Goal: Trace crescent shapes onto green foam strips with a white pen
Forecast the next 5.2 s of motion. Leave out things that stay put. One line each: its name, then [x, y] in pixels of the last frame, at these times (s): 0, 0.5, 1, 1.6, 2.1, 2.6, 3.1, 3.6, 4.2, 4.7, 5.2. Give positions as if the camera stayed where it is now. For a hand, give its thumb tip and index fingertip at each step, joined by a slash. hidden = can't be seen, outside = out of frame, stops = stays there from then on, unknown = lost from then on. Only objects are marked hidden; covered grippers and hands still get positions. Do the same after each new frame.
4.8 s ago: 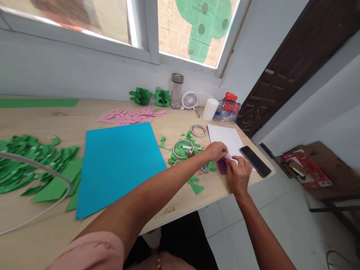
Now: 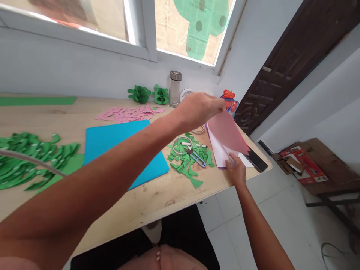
pink sheets: [227, 131] [209, 105] [136, 180] [73, 172] [80, 167] [86, 164] [103, 162] [167, 119] [184, 115] [192, 112] [220, 128]
left hand: [216, 109]/[217, 113] [163, 67]/[171, 73] [37, 235]/[83, 216] [54, 213]/[83, 198] [54, 210]/[81, 197] [57, 208]/[83, 195] [65, 212]/[89, 195] [105, 194]/[123, 181] [100, 206]/[112, 192] [95, 212]/[105, 200] [94, 216]/[104, 202]
right hand: [227, 160]/[228, 155] [230, 163]/[226, 164] [203, 144]/[188, 151] [147, 149]/[141, 144] [150, 149]/[144, 146] [146, 144]/[148, 141] [150, 150]/[146, 143] [194, 123]/[195, 115] unknown

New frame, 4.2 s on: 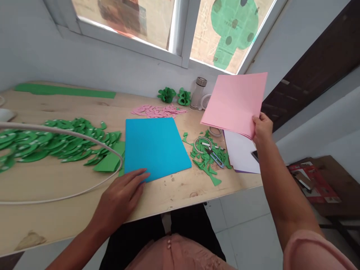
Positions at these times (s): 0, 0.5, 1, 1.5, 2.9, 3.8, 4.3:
pink sheets: [209, 118] [213, 116] [238, 133] hidden [246, 152] stops
left hand: [143, 186]/[150, 176] [139, 190]/[145, 182] [138, 193]/[144, 183] [139, 192]/[144, 183] [124, 187]/[131, 176] [120, 187]/[122, 174] [122, 189]/[123, 174]

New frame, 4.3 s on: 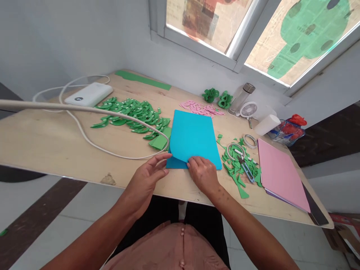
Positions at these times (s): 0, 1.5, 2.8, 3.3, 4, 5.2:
blue sheets: [194, 139] [233, 130] [233, 159] [225, 157] [257, 149] [283, 170]
left hand: [174, 168]/[172, 155] [195, 119]/[191, 102] [196, 147]/[193, 134] unknown
right hand: [188, 163]/[189, 165] [261, 136]/[256, 153] [261, 191]/[260, 184] [257, 192]/[257, 183] [283, 184]/[273, 182] [293, 181]/[291, 183]

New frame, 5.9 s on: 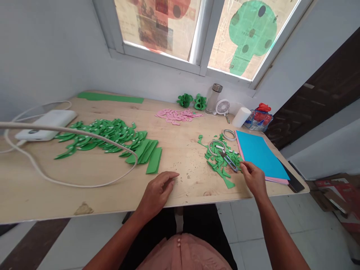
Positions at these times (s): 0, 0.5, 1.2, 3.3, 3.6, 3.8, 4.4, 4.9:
pile of green foam crescents: [104, 136] [104, 136] [97, 133] [116, 143] [120, 142] [121, 142] [122, 140] [114, 138]
left hand: [174, 181]/[179, 178] [171, 181]/[179, 179] [133, 160]/[133, 148] unknown
right hand: [241, 165]/[239, 165] [226, 163]/[225, 160] [169, 179]/[165, 169] [167, 182]/[161, 177] stops

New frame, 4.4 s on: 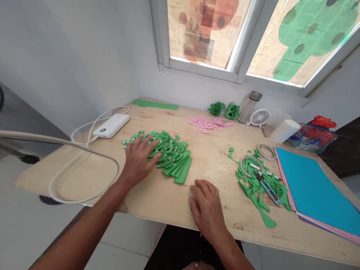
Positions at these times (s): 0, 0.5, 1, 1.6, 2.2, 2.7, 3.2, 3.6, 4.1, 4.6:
pile of green foam crescents: [159, 147] [154, 145] [154, 145] [152, 144] [147, 143] [148, 144] [148, 144] [148, 144] [148, 144] [147, 141]
green foam strip: [183, 170] [183, 170] [183, 170] [183, 170] [183, 170] [186, 171] [183, 170] [182, 179] [186, 193] [186, 194]
green foam strip: [180, 164] [180, 164] [180, 164] [180, 164] [180, 164] [184, 160] [182, 158] [181, 167] [186, 174] [186, 175]
green foam strip: [173, 163] [173, 163] [173, 163] [173, 163] [173, 163] [179, 153] [177, 152] [180, 156] [180, 156] [183, 153]
left hand: [157, 154]/[157, 144] [175, 164]/[175, 157] [168, 158]/[170, 154] [168, 157]/[172, 155] [168, 159]/[171, 153] [188, 184]/[188, 171] [186, 183]/[187, 167] [189, 191]/[190, 176] [172, 174]/[174, 170] [169, 158]/[172, 154]
right hand: [195, 198]/[188, 189] [195, 198]/[189, 190] [194, 198]/[189, 192] [195, 198]/[189, 192] [194, 198]/[189, 192] [195, 198]/[189, 190] [193, 165]/[190, 158] [190, 164]/[185, 155] [192, 177]/[188, 167] [191, 177]/[188, 168]

